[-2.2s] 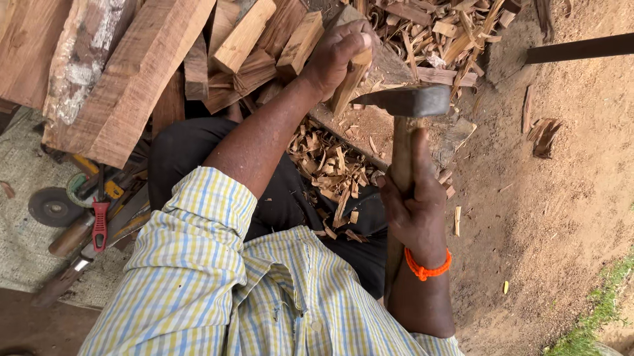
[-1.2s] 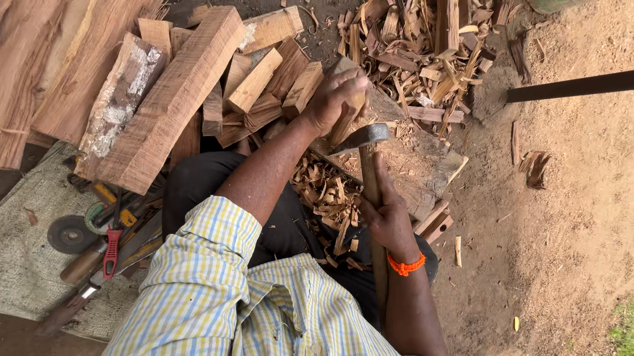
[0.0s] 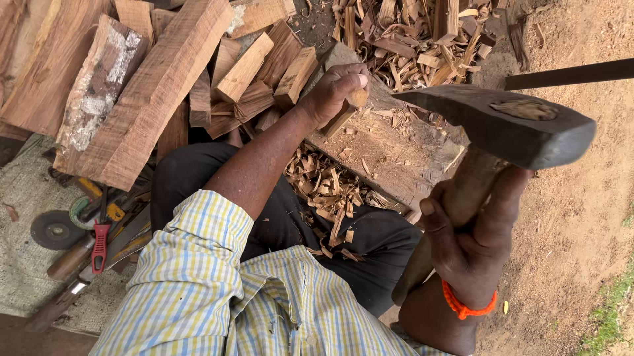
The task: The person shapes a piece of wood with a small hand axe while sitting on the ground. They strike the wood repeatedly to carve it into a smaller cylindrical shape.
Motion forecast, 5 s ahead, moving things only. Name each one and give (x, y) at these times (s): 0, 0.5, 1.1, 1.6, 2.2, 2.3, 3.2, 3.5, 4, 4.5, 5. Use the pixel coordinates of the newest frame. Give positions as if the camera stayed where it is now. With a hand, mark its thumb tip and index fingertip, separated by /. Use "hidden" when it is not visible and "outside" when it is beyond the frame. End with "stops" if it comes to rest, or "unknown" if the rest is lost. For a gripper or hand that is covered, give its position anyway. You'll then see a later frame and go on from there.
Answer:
small hand axe with wooden handle: (485, 160) (496, 162) (417, 146) (392, 135) (391, 130) (413, 142) (384, 134) (359, 144) (360, 142) (362, 147) (439, 143)
left hand: (359, 84)/(361, 94) (357, 82)/(360, 94) (354, 80)/(361, 95) (360, 85)/(361, 97) (358, 76)/(364, 90) (357, 76)/(363, 87) (352, 70)/(361, 82) (355, 77)/(360, 88) (351, 71)/(359, 82) (344, 62)/(349, 76) (352, 76)/(358, 89)
right hand: (409, 198)/(465, 146) (420, 201)/(488, 155) (394, 195)/(439, 145) (379, 187)/(413, 135) (374, 186)/(405, 134) (394, 192)/(435, 140) (374, 189)/(403, 140) (362, 191)/(380, 142) (356, 190)/(377, 142) (355, 194)/(375, 147) (406, 197)/(462, 151)

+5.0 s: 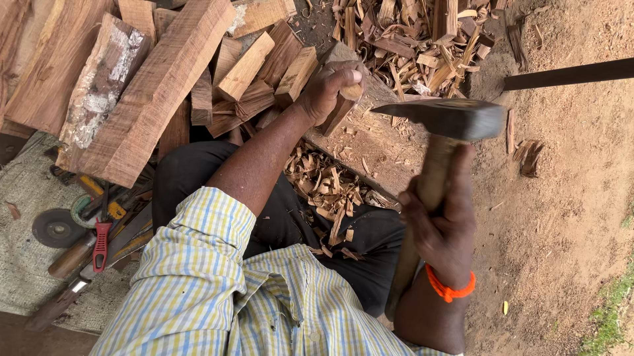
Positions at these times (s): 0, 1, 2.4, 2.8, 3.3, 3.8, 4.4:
small hand axe with wooden handle: (441, 143) (475, 152) (439, 152) (416, 133) (402, 139) (394, 142) (376, 134)
right hand: (407, 196)/(465, 151) (407, 189)/(470, 138) (388, 184)/(429, 133) (390, 184)/(437, 135) (386, 191)/(423, 141) (378, 189)/(416, 141) (363, 187)/(390, 136)

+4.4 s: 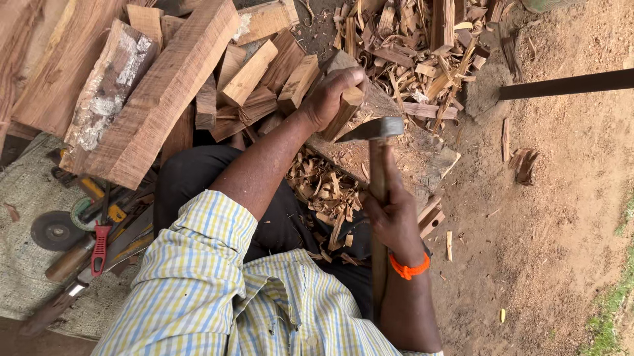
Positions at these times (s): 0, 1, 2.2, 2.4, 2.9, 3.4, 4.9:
small hand axe with wooden handle: (376, 143) (462, 146) (382, 137) (420, 136) (414, 139) (404, 147) (387, 129)
left hand: (356, 74)/(362, 90) (355, 85)/(364, 85) (358, 84)/(364, 94) (354, 78)/(365, 88) (352, 74)/(358, 86) (349, 70)/(358, 76) (358, 81)/(360, 91)
right hand: (363, 194)/(390, 145) (420, 199)/(493, 148) (369, 189)/(397, 136) (396, 192)/(444, 135) (390, 191)/(434, 143) (384, 197)/(426, 153) (378, 187)/(406, 132)

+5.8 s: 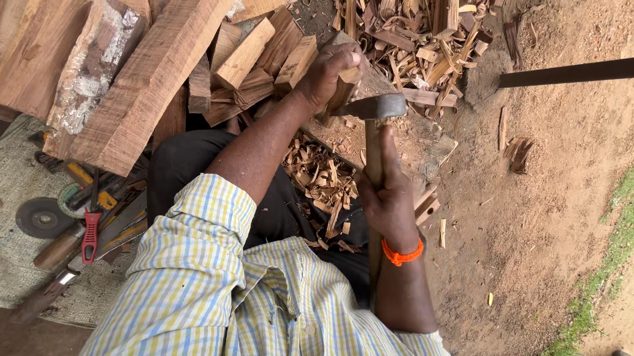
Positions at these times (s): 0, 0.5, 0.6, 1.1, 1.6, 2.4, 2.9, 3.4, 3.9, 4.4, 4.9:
small hand axe with wooden handle: (372, 125) (371, 128) (381, 123) (390, 127) (407, 136) (394, 127) (391, 134) (391, 137) (377, 134) (388, 129) (383, 126)
short wooden peg blank: (341, 94) (344, 99) (340, 97) (339, 95) (341, 98) (351, 95) (343, 101) (342, 108) (340, 98) (345, 97) (334, 96)
left hand: (357, 61)/(360, 71) (356, 63)/(363, 75) (359, 60)/(363, 72) (351, 57)/(357, 68) (355, 58)/(363, 70) (362, 61)/(367, 49) (363, 68)/(355, 75) (374, 74)/(354, 72) (351, 42)/(358, 67) (351, 56)/(357, 65) (356, 61)/(354, 68)
right hand: (362, 176)/(390, 124) (365, 177)/(388, 126) (368, 179)/(399, 130) (372, 181)/(402, 133) (383, 184)/(424, 138) (375, 184)/(403, 137) (376, 188)/(406, 143) (384, 187)/(411, 139) (364, 188)/(388, 138) (370, 190)/(387, 135) (372, 186)/(395, 136)

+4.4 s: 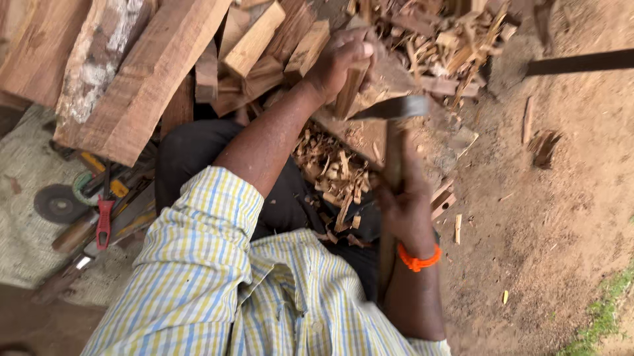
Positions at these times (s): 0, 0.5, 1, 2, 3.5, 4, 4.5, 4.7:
small hand axe with wooden handle: (394, 124) (390, 121) (397, 125) (397, 124) (375, 119) (364, 130) (394, 115) (414, 129)
left hand: (357, 46)/(363, 55) (362, 52)/(359, 59) (370, 64)/(366, 70) (366, 52)/(370, 57) (360, 61)/(361, 68) (360, 56)/(361, 62) (368, 61)/(361, 63) (370, 69)/(361, 69)
right hand: (375, 187)/(393, 130) (377, 183)/(401, 131) (377, 185)/(404, 135) (382, 179)/(412, 132) (369, 175)/(394, 123) (363, 181)/(378, 129) (373, 172)/(412, 121) (390, 181)/(436, 137)

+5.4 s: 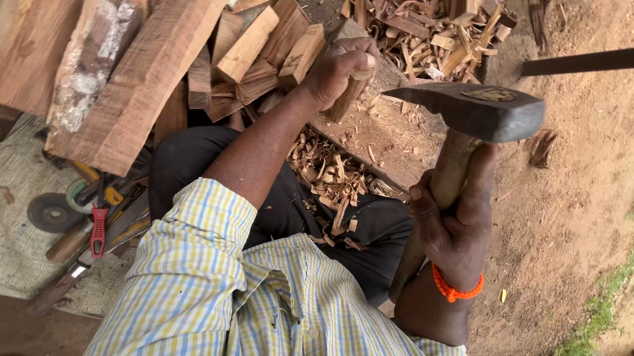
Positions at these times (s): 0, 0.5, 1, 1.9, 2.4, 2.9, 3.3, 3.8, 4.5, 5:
small hand axe with wooden handle: (462, 142) (486, 148) (443, 134) (414, 133) (396, 127) (451, 135) (406, 120) (400, 124) (368, 128) (369, 132)
left hand: (371, 62)/(370, 70) (365, 62)/(367, 68) (363, 61)/(365, 69) (363, 59)/(361, 65) (367, 53)/(360, 58) (371, 64)/(370, 69) (368, 56)/(370, 63) (362, 55)/(362, 62) (367, 55)/(366, 62) (369, 51)/(362, 58)
right hand: (407, 187)/(455, 138) (428, 196)/(505, 148) (409, 190)/(468, 142) (397, 190)/(437, 142) (386, 182)/(416, 138) (406, 187)/(461, 139) (384, 174)/(426, 121) (382, 184)/(408, 134) (367, 180)/(385, 134) (361, 176)/(384, 126)

